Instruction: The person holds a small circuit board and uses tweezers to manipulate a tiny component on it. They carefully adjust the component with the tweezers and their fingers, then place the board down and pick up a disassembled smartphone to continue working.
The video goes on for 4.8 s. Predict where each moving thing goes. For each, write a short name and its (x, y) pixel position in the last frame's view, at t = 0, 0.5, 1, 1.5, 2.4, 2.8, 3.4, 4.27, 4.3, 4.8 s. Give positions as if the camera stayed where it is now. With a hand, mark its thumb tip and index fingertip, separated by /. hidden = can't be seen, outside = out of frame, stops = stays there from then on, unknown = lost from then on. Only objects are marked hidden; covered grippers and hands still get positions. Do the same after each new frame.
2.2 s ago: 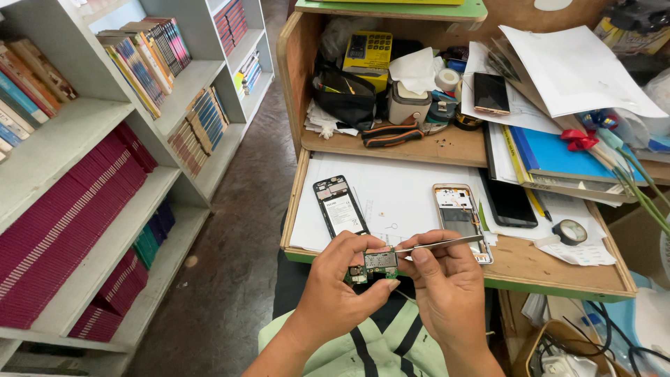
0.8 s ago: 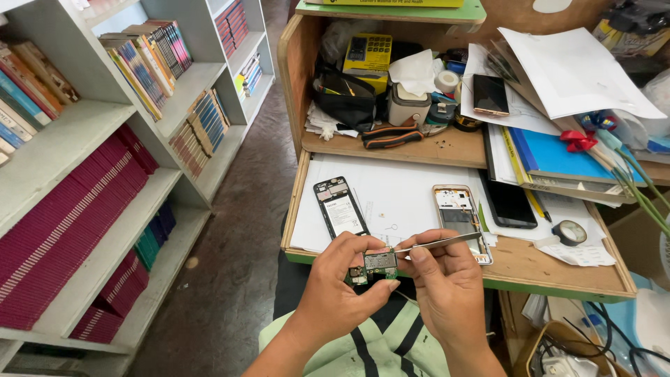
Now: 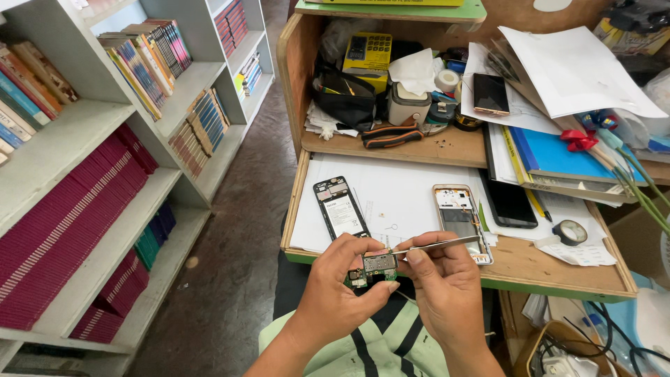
metal tweezers: (438, 245) (435, 245) (447, 243) (421, 252) (420, 251) (429, 250) (424, 263) (426, 255) (427, 255) (419, 256)
left hand: (391, 282)/(383, 252) (387, 281)/(383, 252) (388, 281)/(383, 250) (376, 273)/(379, 248) (380, 277)/(385, 247) (381, 277)/(382, 245) (380, 272)/(375, 239) (382, 269)/(381, 236) (381, 268)/(381, 236) (374, 269)/(382, 240)
right hand: (414, 253)/(416, 243) (410, 254)/(413, 245) (426, 248)/(424, 238) (392, 259)/(389, 251) (402, 256)/(391, 250) (405, 251)/(394, 236) (399, 257)/(389, 249) (396, 251)/(392, 243) (396, 251)/(392, 243) (393, 256)/(386, 250)

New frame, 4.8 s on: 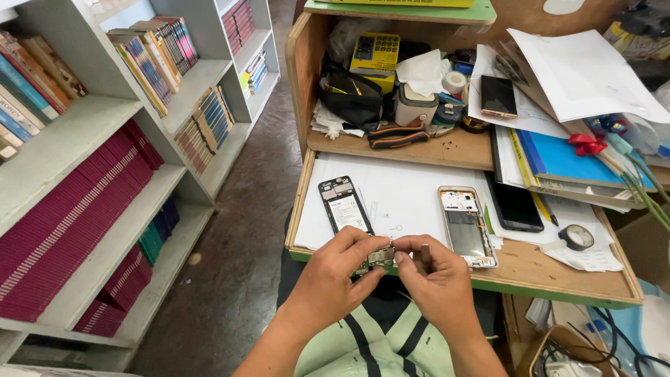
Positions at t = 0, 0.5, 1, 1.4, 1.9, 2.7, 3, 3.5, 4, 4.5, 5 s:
small green circuit board: (377, 259) (373, 257) (377, 260) (378, 273) (377, 273) (354, 255) (359, 257) (369, 259) (391, 272) stops
metal tweezers: (425, 257) (429, 252) (437, 253) (445, 261) (446, 262) (419, 233) (414, 216) (415, 205) stops
black SIM card tray: hidden (399, 249) (400, 255) (404, 265) (411, 262) (401, 234) (397, 241) stops
left hand: (379, 269)/(388, 239) (380, 268)/(386, 238) (380, 271)/(388, 243) (385, 282)/(390, 253) (387, 286)/(392, 254) (366, 262)/(364, 231) (373, 267)/(372, 236) (377, 267)/(380, 240) (394, 277)/(404, 251) (397, 282)/(408, 258) (387, 281)/(405, 254)
right hand: (398, 256)/(392, 250) (410, 249)/(395, 241) (409, 253)/(403, 247) (414, 263)/(408, 260) (415, 263)/(411, 264) (408, 235)/(409, 238) (412, 224)/(415, 212) (405, 242)/(395, 238) (412, 265)/(407, 263) stops

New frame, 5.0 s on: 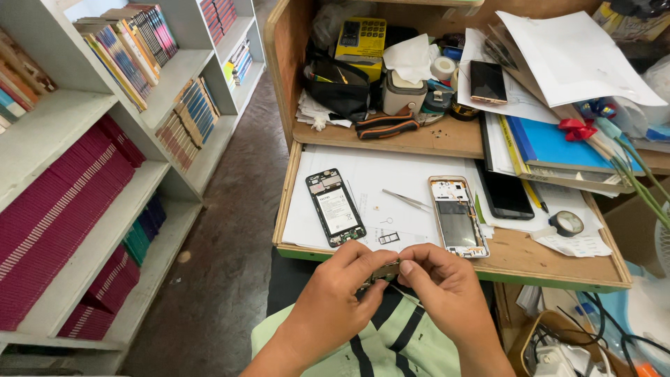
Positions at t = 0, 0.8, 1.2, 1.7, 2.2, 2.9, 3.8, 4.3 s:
small green circuit board: (383, 272) (379, 273) (381, 286) (379, 273) (379, 275) stops
left hand: (379, 280)/(397, 252) (376, 281)/(395, 252) (389, 302)/(402, 269) (391, 286)/(388, 256) (388, 287)/(388, 260) stops

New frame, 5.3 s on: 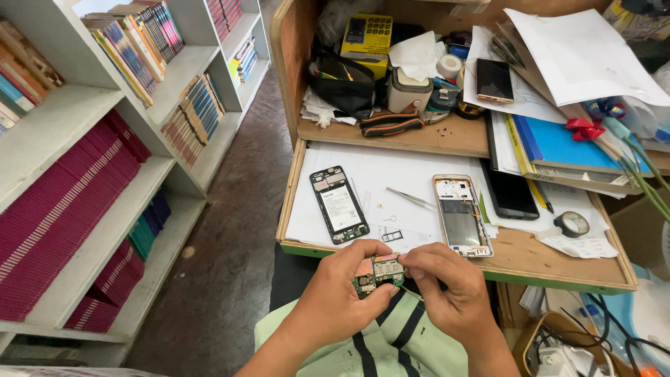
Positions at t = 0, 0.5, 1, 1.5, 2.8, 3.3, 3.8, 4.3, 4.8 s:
small green circuit board: (381, 274) (381, 274) (379, 274) (389, 272) (403, 282) (405, 288) (400, 290) (400, 294) (400, 295)
left hand: (390, 286)/(391, 258) (390, 286)/(392, 256) (391, 286)/(390, 259) (407, 295)/(400, 257) (402, 293)/(416, 256) (404, 300)/(409, 260) (395, 299)/(399, 264) stops

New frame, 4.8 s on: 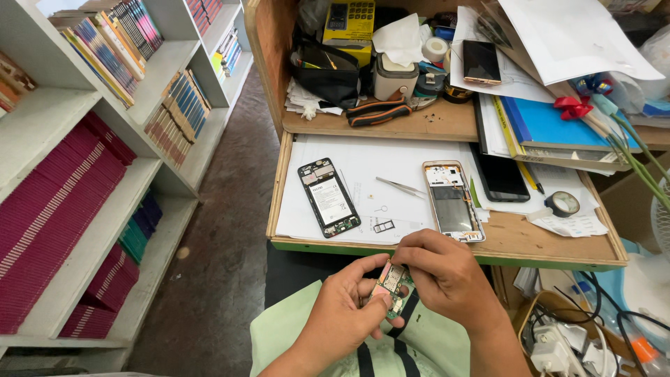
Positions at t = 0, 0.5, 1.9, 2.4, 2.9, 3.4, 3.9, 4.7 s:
left hand: (388, 295)/(392, 259) (388, 293)/(391, 259) (384, 289)/(393, 262) (380, 290)/(390, 258) (382, 290)/(390, 265) (378, 292)/(386, 274) (378, 292)/(388, 274) (379, 283)/(387, 273)
right hand: (415, 256)/(396, 262) (413, 254)/(398, 254) (399, 261)/(389, 257) (398, 263)/(385, 264) (401, 255)/(393, 254) (397, 260)/(393, 266) (404, 251)/(395, 256) (397, 259)/(384, 258)

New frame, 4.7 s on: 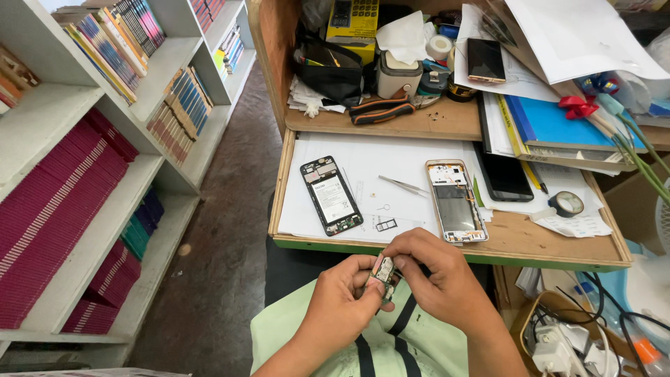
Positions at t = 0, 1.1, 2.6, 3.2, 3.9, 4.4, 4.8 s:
black SIM card tray: (386, 225) (386, 225) (400, 234) (393, 252) (394, 259) (397, 249) (403, 244)
right hand: (399, 257)/(386, 255) (398, 254)/(392, 245) (412, 230)/(406, 225) (399, 249)/(392, 250) (398, 254)/(391, 257) (401, 247)/(398, 242) (405, 251)/(398, 237)

